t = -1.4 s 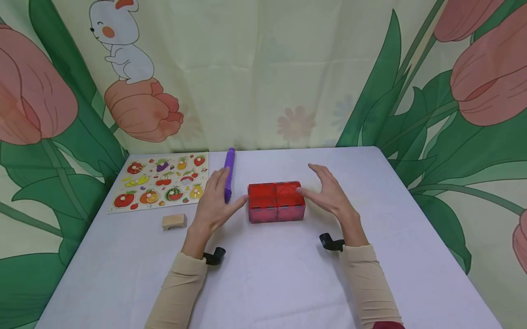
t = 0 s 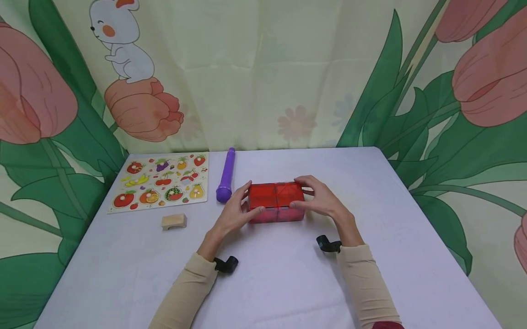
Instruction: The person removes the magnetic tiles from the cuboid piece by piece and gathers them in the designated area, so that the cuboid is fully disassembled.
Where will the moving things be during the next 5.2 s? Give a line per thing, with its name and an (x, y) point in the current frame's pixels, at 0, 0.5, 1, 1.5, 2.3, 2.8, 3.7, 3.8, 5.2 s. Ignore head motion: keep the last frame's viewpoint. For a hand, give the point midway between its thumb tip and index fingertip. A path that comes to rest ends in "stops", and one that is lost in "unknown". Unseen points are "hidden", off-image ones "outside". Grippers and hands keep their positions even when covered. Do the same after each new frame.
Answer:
red square magnetic tile: (289, 194) (289, 194) (289, 195) (289, 195) (290, 194) (290, 194) (291, 189) (293, 186) (307, 166)
right hand: (295, 192) (296, 192) (296, 193) (296, 194) (296, 193) (297, 192) (299, 186) (300, 183) (318, 162)

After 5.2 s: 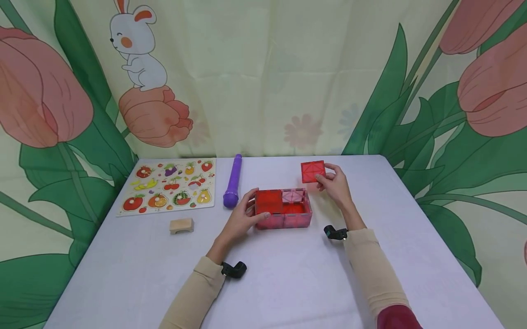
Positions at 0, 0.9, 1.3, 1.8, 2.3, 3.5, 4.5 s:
right hand: (323, 168) (325, 172) (324, 172) (325, 170) (325, 170) (327, 168) (315, 177)

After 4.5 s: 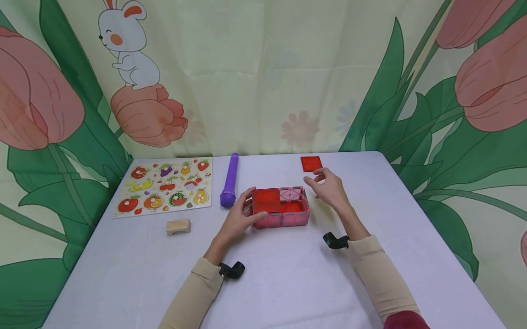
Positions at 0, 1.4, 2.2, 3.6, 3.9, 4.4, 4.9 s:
pink square magnetic tile: (306, 201) (306, 201) (309, 203) (321, 199) (330, 194) (338, 188) (342, 178)
right hand: (313, 176) (306, 194) (317, 195) (332, 195) (340, 191) (350, 186) (354, 179)

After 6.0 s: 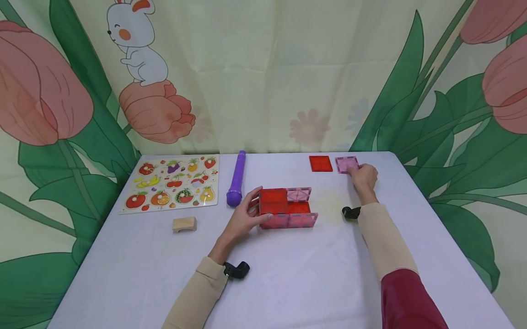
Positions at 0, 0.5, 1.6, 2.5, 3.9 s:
right hand: (359, 168) (355, 167) (358, 161) (342, 167) (308, 218)

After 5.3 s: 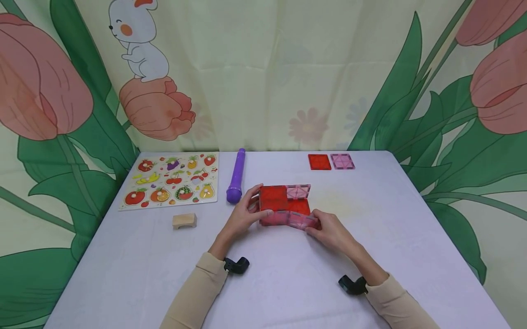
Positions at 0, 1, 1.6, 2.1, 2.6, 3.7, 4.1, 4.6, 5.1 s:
pink square magnetic tile: (302, 221) (318, 220) (334, 206) (353, 194) (369, 185) (375, 171) (372, 167) (369, 162) (364, 160)
right hand: (310, 228) (325, 227) (343, 214) (360, 199) (377, 189) (386, 172) (381, 171) (379, 165) (377, 163)

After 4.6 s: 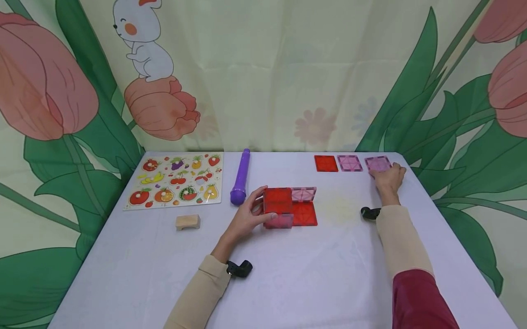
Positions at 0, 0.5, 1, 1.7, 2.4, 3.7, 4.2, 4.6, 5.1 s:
pink square magnetic tile: (304, 195) (304, 195) (304, 195) (304, 195) (304, 195) (303, 194) (302, 194) (302, 193) (309, 185)
right hand: (388, 167) (386, 165) (386, 165) (385, 160) (366, 167) (312, 189) (310, 193) (311, 193) (317, 187)

